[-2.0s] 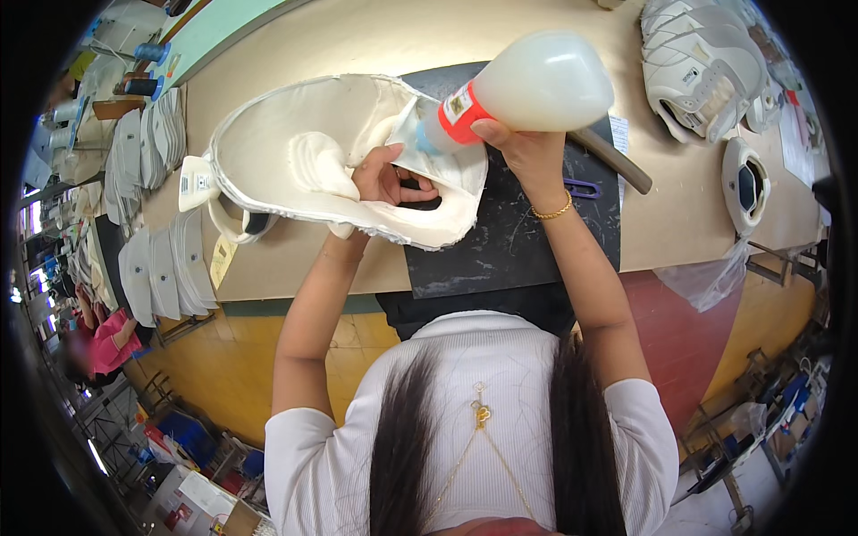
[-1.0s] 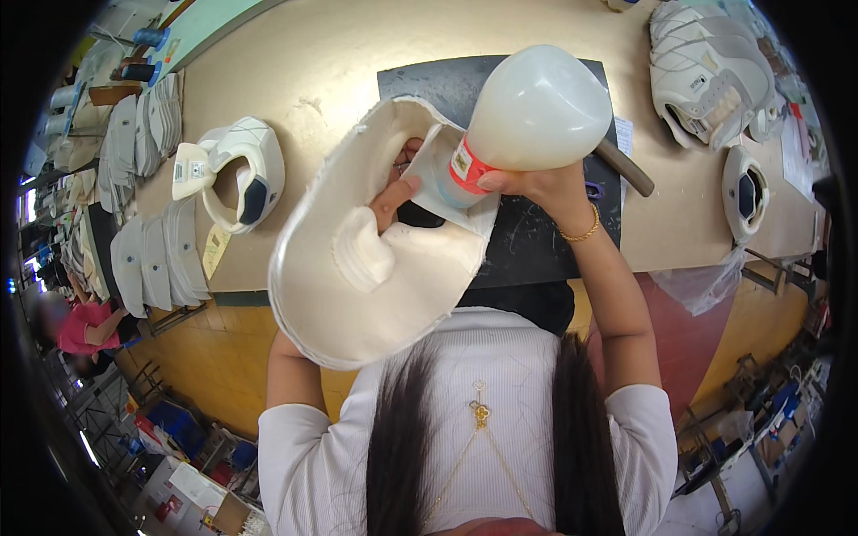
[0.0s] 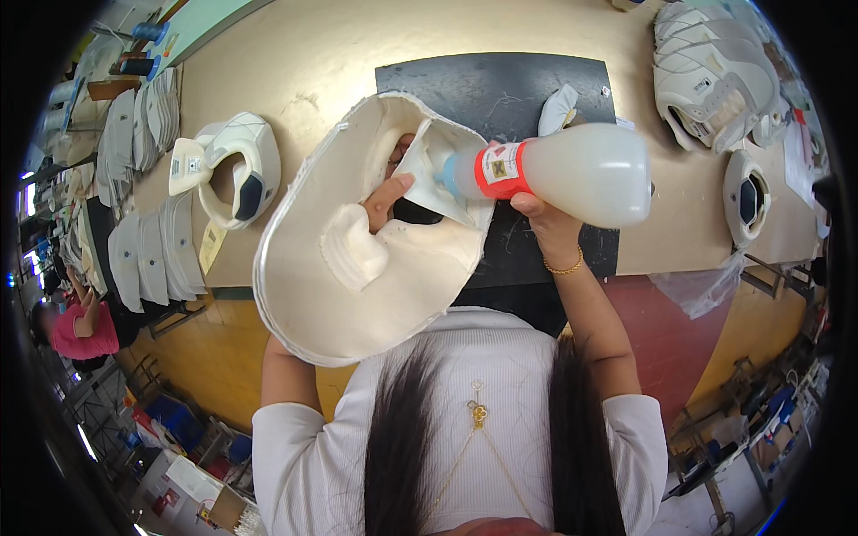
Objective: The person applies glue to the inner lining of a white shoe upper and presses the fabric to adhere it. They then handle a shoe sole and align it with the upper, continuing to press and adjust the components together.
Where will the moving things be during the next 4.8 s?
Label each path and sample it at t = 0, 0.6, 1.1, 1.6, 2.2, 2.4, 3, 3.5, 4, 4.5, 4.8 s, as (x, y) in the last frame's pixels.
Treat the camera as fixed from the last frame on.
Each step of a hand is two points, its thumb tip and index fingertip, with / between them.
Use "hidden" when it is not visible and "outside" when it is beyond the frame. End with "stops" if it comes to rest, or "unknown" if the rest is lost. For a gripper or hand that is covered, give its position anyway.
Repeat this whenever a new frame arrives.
glue bottle with red label and blue nozzle: (556, 173) (554, 162) (544, 120) (531, 98) (521, 90) (529, 92) (541, 118) (577, 148) (588, 176) (593, 148) (614, 135)
white shoe upper with tongue and loose heel lining: (369, 228) (364, 209) (350, 161) (349, 125) (348, 132) (349, 150) (364, 221) (340, 210) (351, 188) (345, 195) (346, 199)
left hand: (399, 170)/(397, 145) (387, 150)/(408, 133) (398, 142)/(427, 134) (386, 125)/(423, 127) (390, 131)/(423, 134) (395, 141)/(426, 125) (407, 164)/(412, 130) (388, 165)/(415, 139) (416, 148)/(458, 132) (410, 147)/(457, 132) (408, 151)/(454, 136)
right hand: (498, 199)/(522, 155) (489, 200)/(515, 149) (473, 143)/(503, 106) (461, 114)/(490, 85) (464, 114)/(493, 79) (467, 119)/(494, 85) (491, 163)/(513, 106) (505, 198)/(537, 128) (497, 218)/(546, 108) (520, 214)/(556, 104) (556, 187)/(591, 91)

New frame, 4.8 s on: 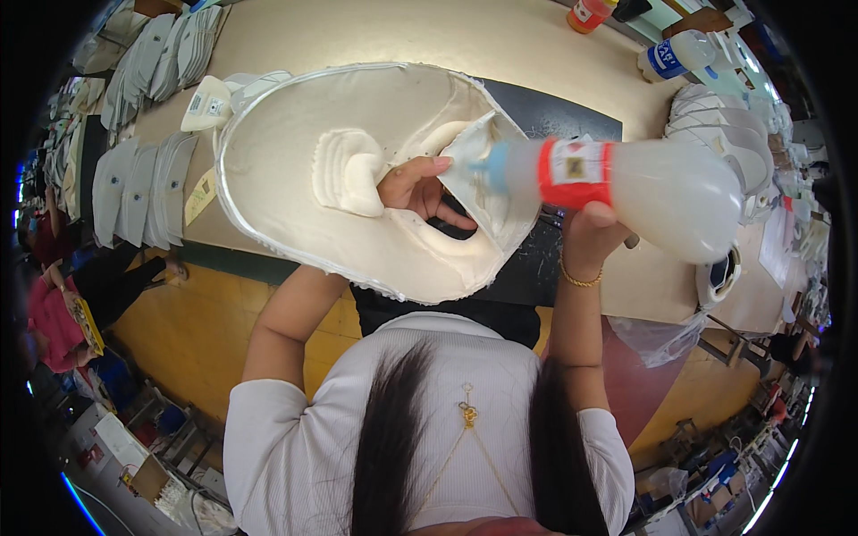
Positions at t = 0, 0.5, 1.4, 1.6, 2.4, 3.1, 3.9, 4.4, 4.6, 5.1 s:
glue bottle with red label and blue nozzle: (627, 185) (618, 178) (589, 128) (591, 129) (655, 244) (656, 212) (644, 177) (709, 220) (672, 211) (662, 205)
white shoe upper with tongue and loose heel lining: (369, 181) (375, 184) (375, 222) (371, 219) (380, 187) (386, 207) (364, 202) (367, 179) (363, 198) (363, 201)
left hand: (444, 153)/(482, 153) (456, 159)/(490, 155) (456, 182)/(468, 164) (460, 190)/(469, 182) (451, 157)/(487, 139) (457, 174)/(501, 160) (452, 161)/(490, 144) (446, 140)/(486, 125) (440, 135)/(478, 124) (444, 144)/(475, 142)
right hand: (573, 215)/(614, 145) (569, 206)/(603, 143) (576, 172)/(566, 106) (579, 171)/(565, 107) (629, 335)/(629, 189) (601, 276)/(636, 139) (629, 237)/(622, 138) (748, 282)/(725, 185) (682, 273)/(653, 164) (628, 255)/(625, 146)

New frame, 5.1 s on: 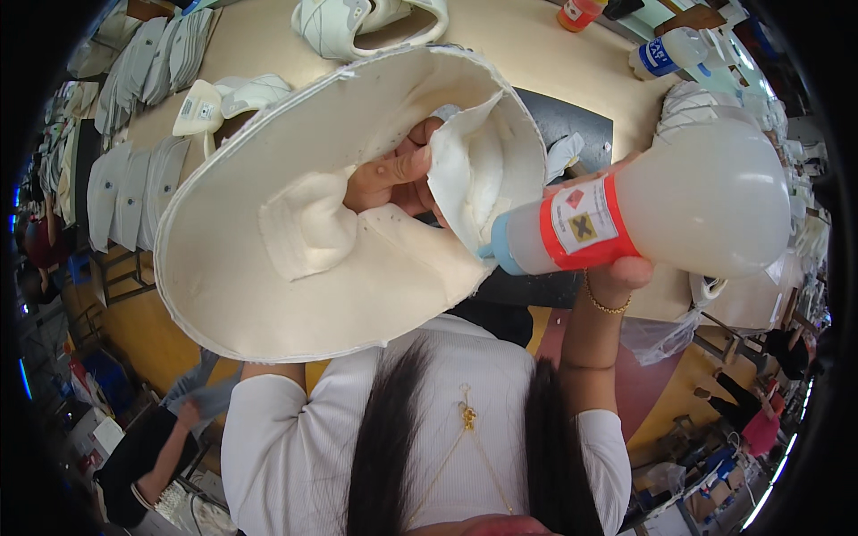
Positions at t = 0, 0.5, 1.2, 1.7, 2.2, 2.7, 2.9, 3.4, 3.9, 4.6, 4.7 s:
glue bottle with red label and blue nozzle: (650, 205) (681, 193) hidden hidden hidden (666, 130) (649, 94) (631, 63) (617, 42) (627, 30) (627, 30)
white shoe upper with tongue and loose heel lining: (349, 208) (385, 184) (454, 158) (476, 168) (461, 183) (458, 182) (458, 180) (469, 174) (471, 168) (460, 145) (462, 143)
left hand: (427, 149)/(460, 146) (449, 152)/(476, 157) (478, 128)/(480, 154) (495, 124)/(497, 142) (495, 154)/(495, 164) (494, 170)/(488, 191) (497, 172)/(490, 192) (509, 170)/(502, 189) (513, 167)/(504, 183) (512, 159)/(507, 174) (507, 147)/(507, 165)
right hand: (614, 257)/(612, 145) (714, 231)/(680, 165) (666, 229)/(666, 214) (659, 277)/(679, 268) (693, 260)/(722, 224) (697, 170)/(701, 119) (685, 121)/(672, 72) (560, 2)/(552, 1) (608, 34)/(599, 18) (554, 251)/(541, 201) (529, 297)/(511, 255)

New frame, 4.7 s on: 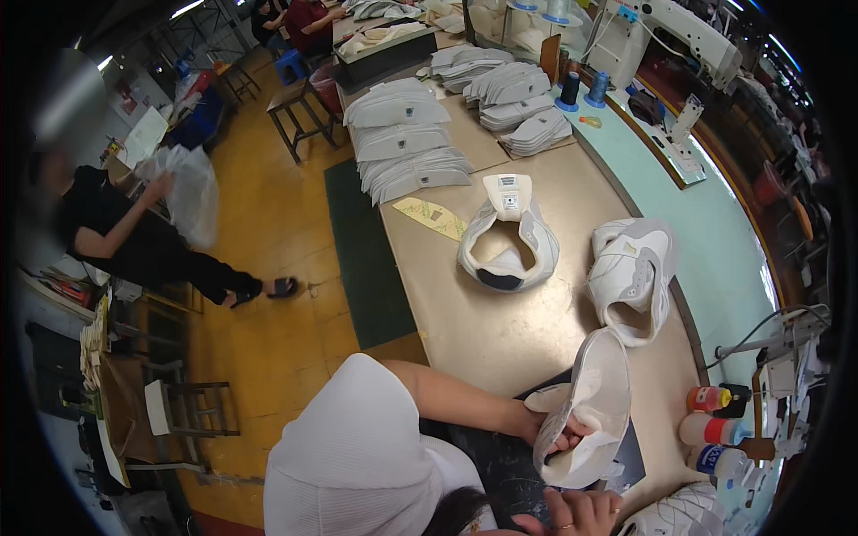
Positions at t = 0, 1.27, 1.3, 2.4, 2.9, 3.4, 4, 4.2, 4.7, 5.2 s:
white shoe upper with tongue and loose heel lining: (585, 410) (610, 445) (619, 441) (674, 387) stops
white and grey shoe upper with navy heel: (631, 279) (631, 279) (631, 279) (640, 208) (617, 272) (609, 324) (564, 227) (556, 227) (575, 246) (573, 267)
white and grey shoe upper with navy heel: (664, 520) (664, 520) (664, 520) (664, 520) (664, 520) (664, 520) (649, 473) (627, 514) (616, 511) (606, 510)
left hand: (590, 430)/(579, 438) (564, 401)/(571, 395) (570, 387)/(579, 377) (620, 141)/(626, 144) (517, 169)/(568, 176) (493, 207)/(556, 220) (422, 170)/(456, 183) (422, 165)/(447, 190) (442, 168)/(470, 198) (414, 203)/(457, 224)
right hand: (532, 510)/(556, 486) (630, 483)/(644, 479) (641, 479)/(654, 475) (562, 472)/(578, 461) (568, 459)/(582, 449) (628, 431)/(615, 416) outside outside outside outside

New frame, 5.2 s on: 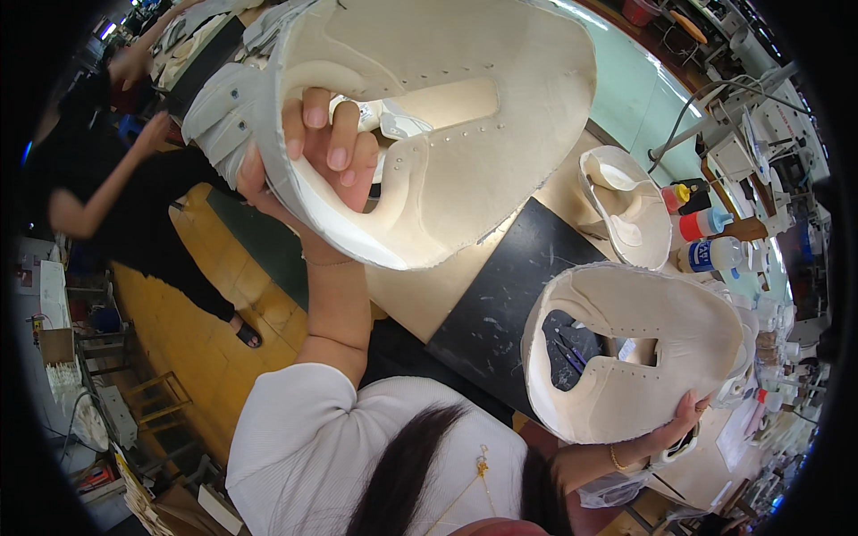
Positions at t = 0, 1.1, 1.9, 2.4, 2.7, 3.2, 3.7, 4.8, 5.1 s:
white and grey shoe upper with navy heel: (426, 127) (476, 152) (449, 164) (536, 257) (506, 239) (751, 483) (710, 440) (684, 434) (684, 430)
white and grey shoe upper with navy heel: (633, 352) (690, 297) (700, 351) stops
left hand: (235, 167)/(284, 159) (328, 112)/(368, 128) (444, 296)/(367, 176) (437, 285)/(464, 263) (392, 209)/(402, 187) (396, 163)/(411, 143) (429, 173)/(442, 155) (464, 177)/(472, 169) (467, 179)/(473, 170)
right hand: (694, 399)/(703, 372) (707, 359)/(695, 327) (569, 285)/(565, 294) (462, 310)/(482, 296) (426, 287)/(448, 252) (731, 519)/(746, 508) (706, 429)/(716, 439) (683, 417)/(692, 426) (665, 411)/(689, 421)

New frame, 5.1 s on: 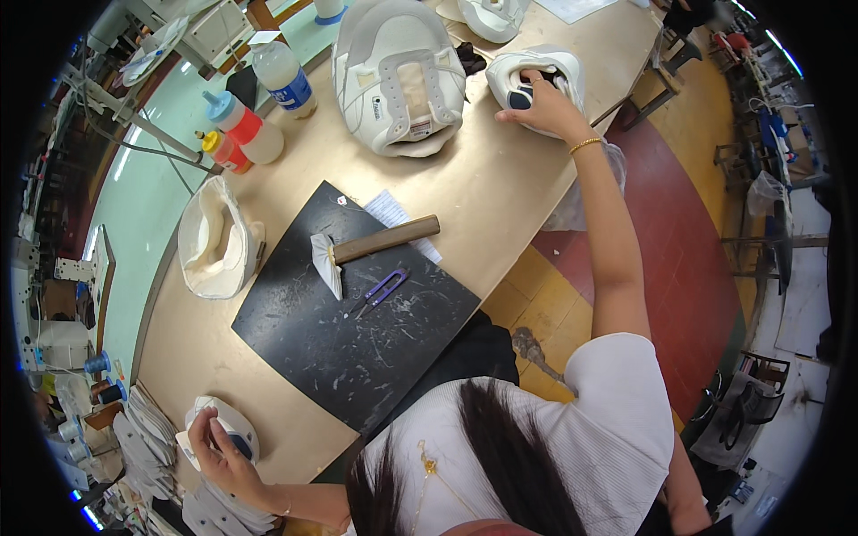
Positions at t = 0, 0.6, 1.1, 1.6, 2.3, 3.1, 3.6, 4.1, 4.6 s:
white shoe upper with tongue and loose heel lining: (220, 239) (220, 239) (220, 239) (220, 239) (220, 239) (197, 261) (123, 267) (104, 351) (104, 351)
left hand: (210, 424)/(205, 413) (230, 424)/(224, 413) outside unknown
right hand: (501, 117)/(526, 74) (541, 80)/(554, 64) (526, 168)/(523, 164) (469, 217)/(469, 213) (468, 215)/(468, 212) (472, 222)/(474, 218) (477, 217)/(479, 212) (477, 209)/(479, 203) (474, 210)/(476, 206)

